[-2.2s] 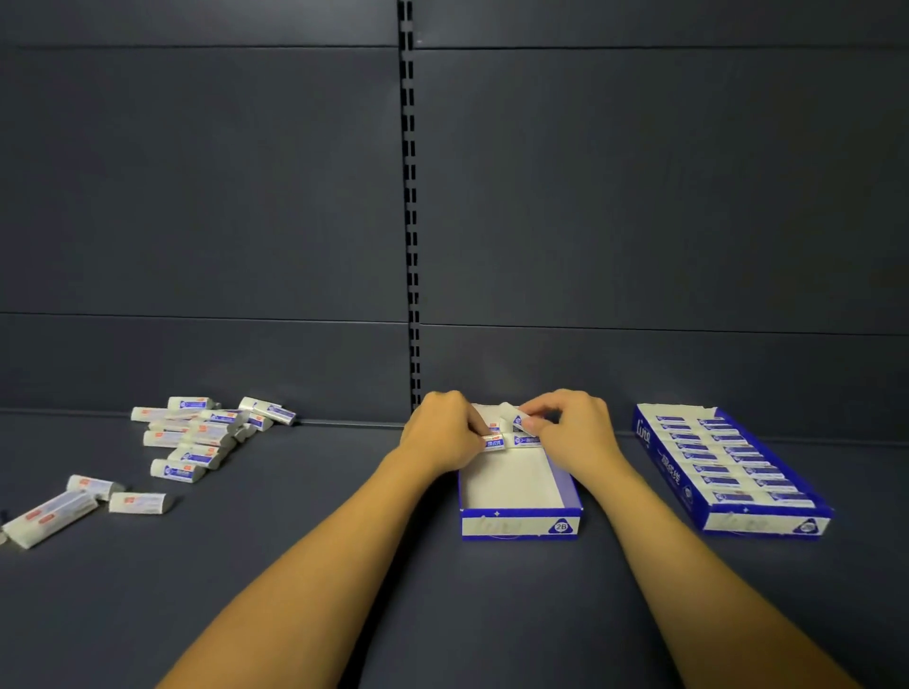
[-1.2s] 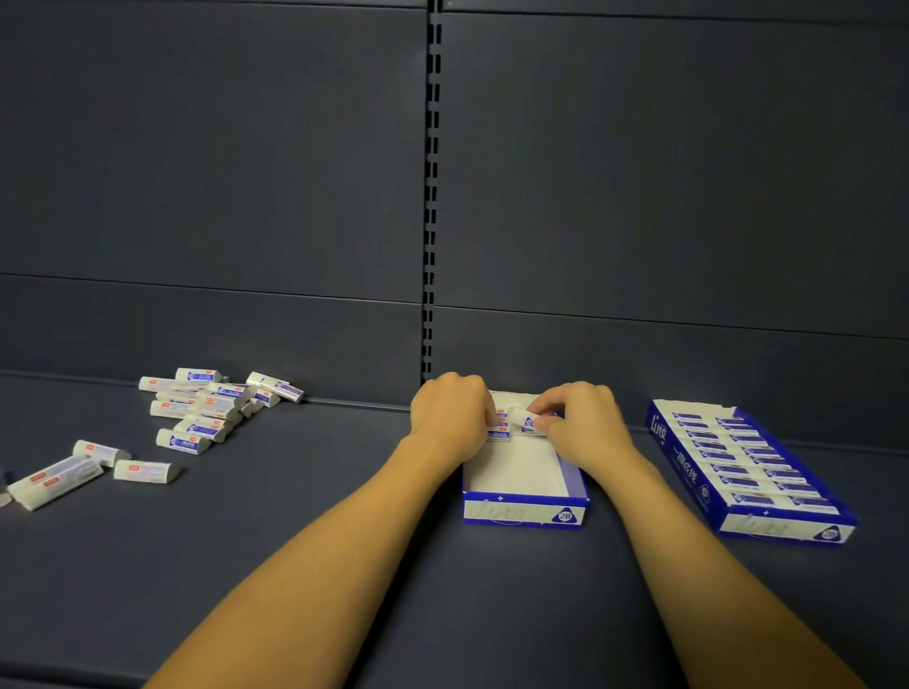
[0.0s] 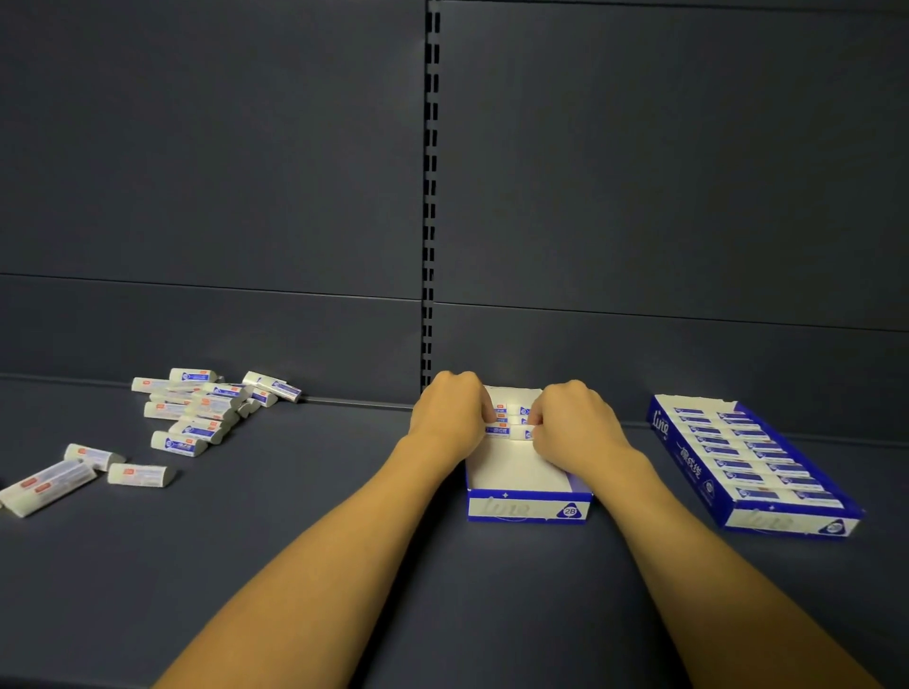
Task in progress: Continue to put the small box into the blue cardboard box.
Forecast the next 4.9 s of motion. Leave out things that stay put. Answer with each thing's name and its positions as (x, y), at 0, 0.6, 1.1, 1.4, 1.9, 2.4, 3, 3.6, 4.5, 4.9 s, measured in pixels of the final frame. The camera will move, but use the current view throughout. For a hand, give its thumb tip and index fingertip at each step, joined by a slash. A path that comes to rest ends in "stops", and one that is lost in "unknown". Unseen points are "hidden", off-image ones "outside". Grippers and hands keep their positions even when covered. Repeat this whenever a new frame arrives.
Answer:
left hand: (485, 417)/(488, 411) (490, 414)/(485, 406) (488, 418)/(484, 407) (474, 405)/(485, 401) (367, 389)/(387, 382) (265, 432)/(255, 433) outside outside (76, 416)/(87, 419) (95, 422)/(106, 425)
right hand: (528, 428)/(533, 414) (527, 426)/(538, 410) (529, 426)/(541, 409) (531, 427)/(536, 415) (527, 400)/(522, 389) (466, 426)/(465, 422) (269, 461)/(274, 446) (132, 466)/(156, 444) (136, 424)/(140, 420) (136, 440)/(140, 442)

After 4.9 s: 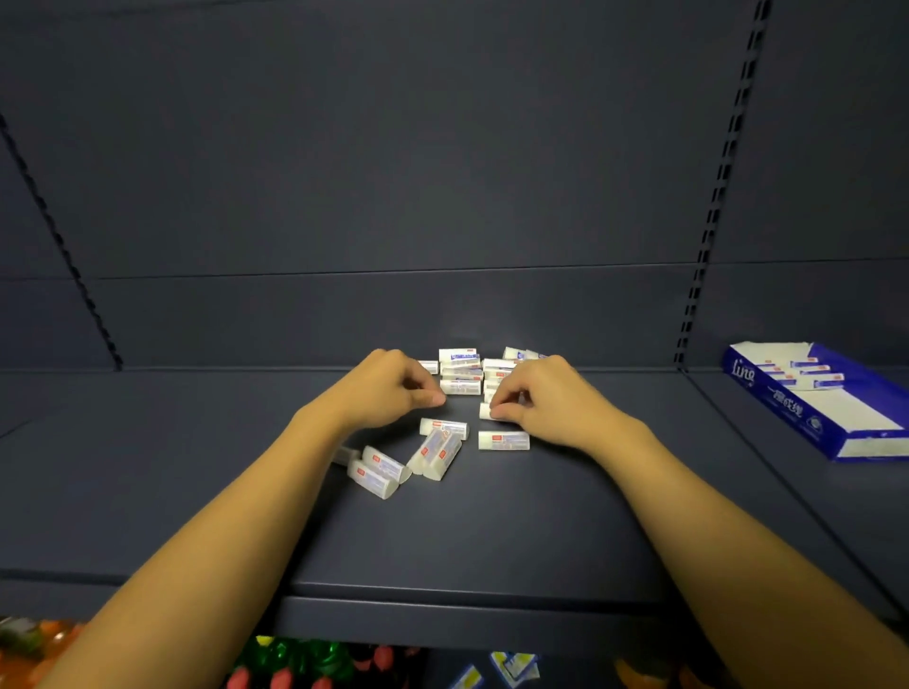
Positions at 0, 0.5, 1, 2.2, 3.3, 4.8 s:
small white box with blue label: (443, 428) (445, 431) (441, 426) (432, 395) (531, 385) (839, 390)
small white box with blue label: (504, 440) (504, 440) (501, 448) (495, 402) (639, 407) outside
left hand: (442, 397)/(445, 400) (439, 418)/(451, 420) (433, 418)/(447, 418) (420, 388)/(434, 384) (496, 372)/(518, 378) (829, 381)/(815, 377)
right hand: (493, 410)/(492, 412) (499, 425)/(500, 425) (497, 434)/(492, 431) (500, 403)/(492, 403) (648, 407)/(671, 405) outside

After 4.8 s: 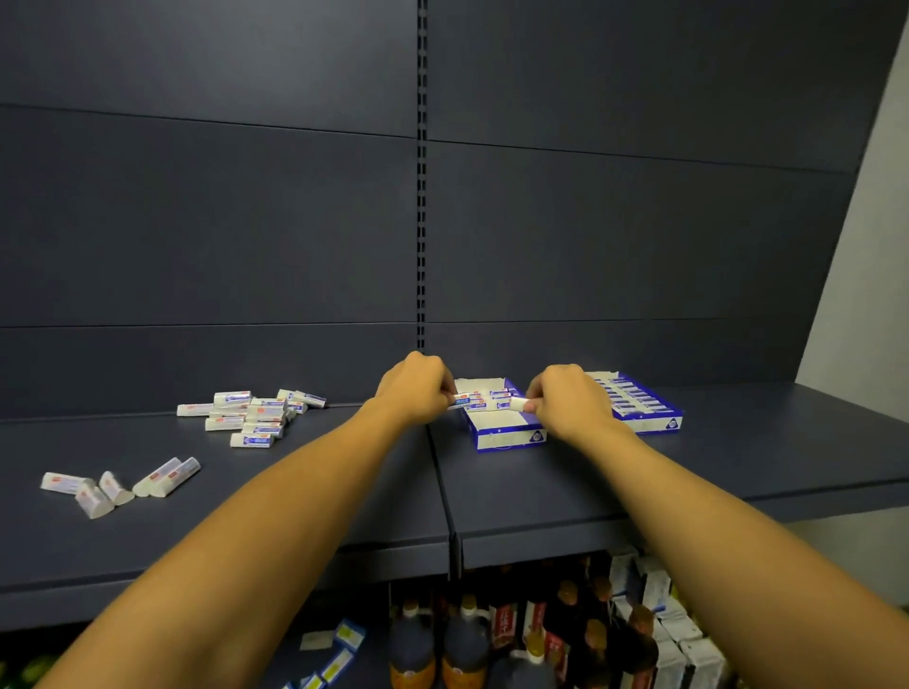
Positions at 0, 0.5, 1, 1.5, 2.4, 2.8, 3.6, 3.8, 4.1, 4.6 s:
small white box with blue label: (459, 401) (476, 373) (474, 375) (481, 393) (478, 413) stops
small white box with blue label: (523, 405) (503, 379) (498, 372) (496, 379) (499, 405) stops
left hand: (450, 395)/(450, 394) (468, 372)/(470, 372) (465, 375)/(469, 374) (473, 394)/(476, 393) (472, 403)/(468, 398) stops
right hand: (524, 402)/(529, 400) (507, 377)/(508, 373) (502, 373)/(501, 369) (503, 380)/(501, 375) (499, 398)/(500, 396) (495, 403)/(496, 398) (496, 405)/(500, 402) stops

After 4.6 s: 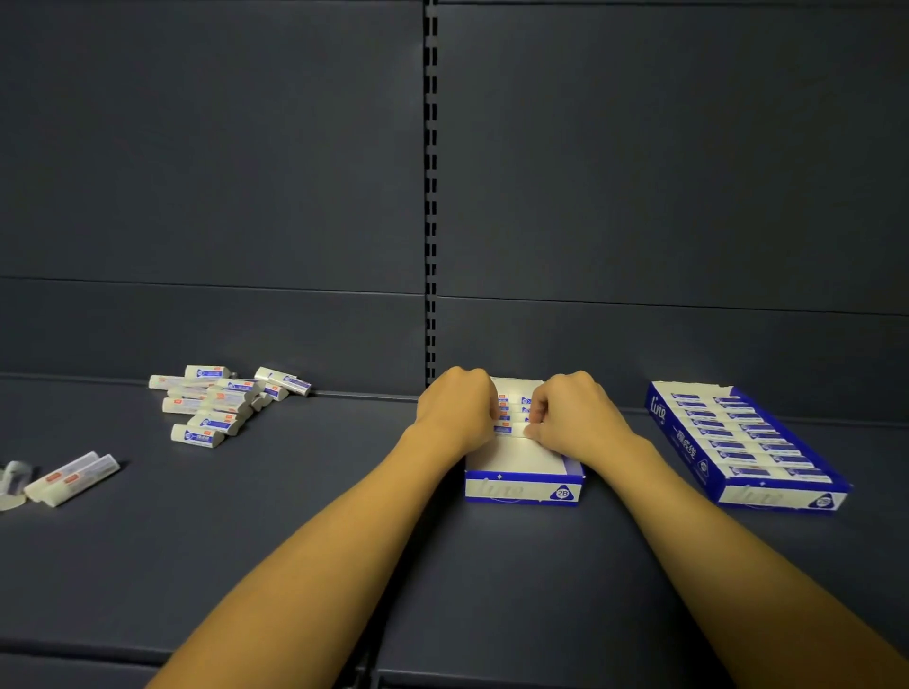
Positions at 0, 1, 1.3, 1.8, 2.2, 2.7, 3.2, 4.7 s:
small white box with blue label: (207, 372) (207, 372) (207, 372) (207, 372) (207, 372) (207, 372) (207, 372) (141, 357)
left hand: (491, 418)/(488, 406) (260, 418)/(239, 409) (92, 457)/(83, 453) outside outside (38, 402)/(58, 400) (145, 363)/(169, 363) (121, 350)/(135, 352)
right hand: (522, 427)/(535, 422) (438, 412)/(434, 401) (335, 429)/(332, 419) (135, 483)/(158, 449) (138, 468)/(163, 436) (219, 400)/(229, 391) (263, 384)/(267, 376) (234, 381)/(222, 387)

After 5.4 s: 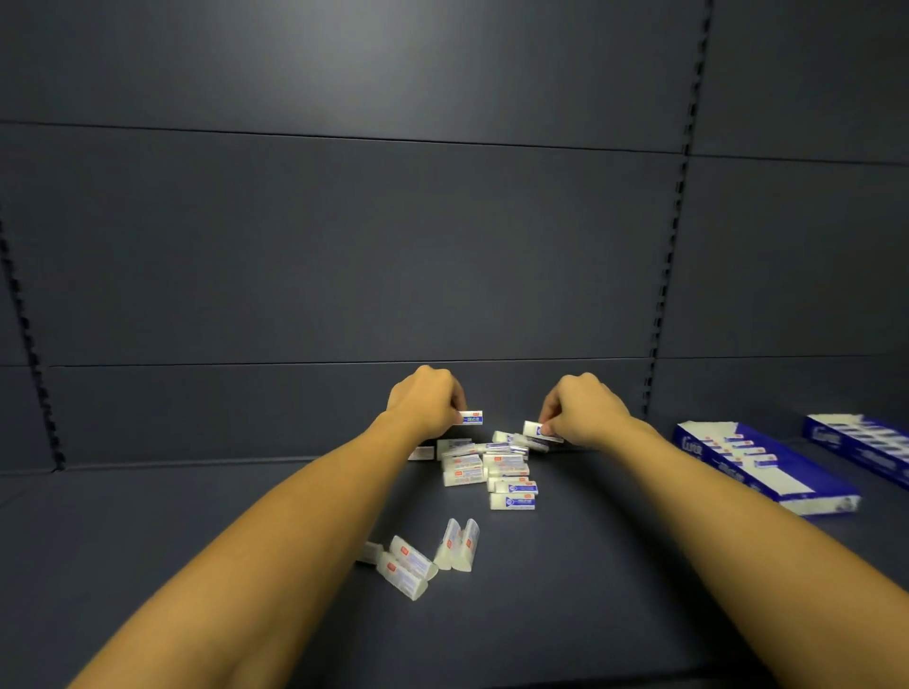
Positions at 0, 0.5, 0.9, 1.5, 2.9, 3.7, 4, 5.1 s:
small white box with blue label: (467, 418) (567, 447) (626, 463) (753, 494) (758, 411) (749, 440) (745, 454) (746, 472)
small white box with blue label: (541, 432) (637, 466) (726, 486) (876, 538) (805, 433) (767, 436) (772, 442) (776, 452)
left hand: (456, 413)/(460, 412) (552, 443)/(557, 440) (602, 452)/(613, 455) (715, 482)/(725, 481) (740, 415)/(737, 410) (725, 439)/(730, 436) (721, 453)/(725, 449) (722, 466)/(720, 460)
right hand: (548, 429)/(545, 430) (649, 462)/(641, 464) (746, 484)/(733, 482) (893, 535)/(887, 521) (803, 426)/(794, 423) (767, 429)/(761, 422) (770, 434)/(763, 427) (772, 444)/(763, 437)

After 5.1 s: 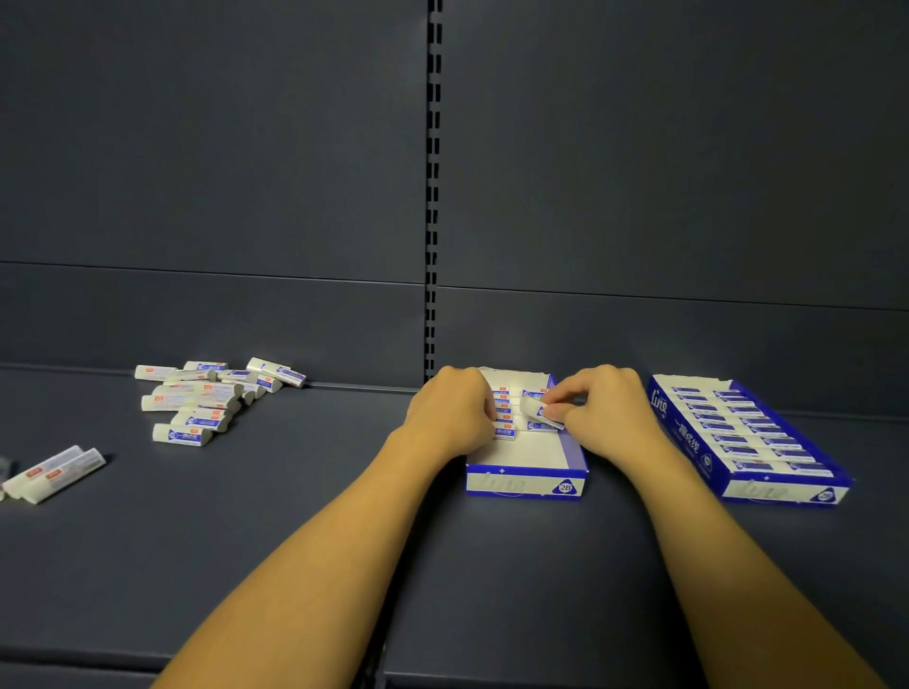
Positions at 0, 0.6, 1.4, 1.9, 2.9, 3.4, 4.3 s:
small white box with blue label: (541, 413) (530, 431) (542, 438) (542, 438) (542, 438) (542, 438) hidden
left hand: (486, 423)/(491, 417) (487, 421)/(487, 410) (479, 405)/(491, 382) (362, 393)/(362, 390) outside/(7, 430) outside (116, 371)/(136, 373)
right hand: (546, 403)/(545, 394) (537, 420)/(531, 417) (539, 404)/(541, 393) (513, 395)/(501, 399) (215, 416)/(198, 408) (143, 428)/(136, 412) (225, 372)/(209, 366)

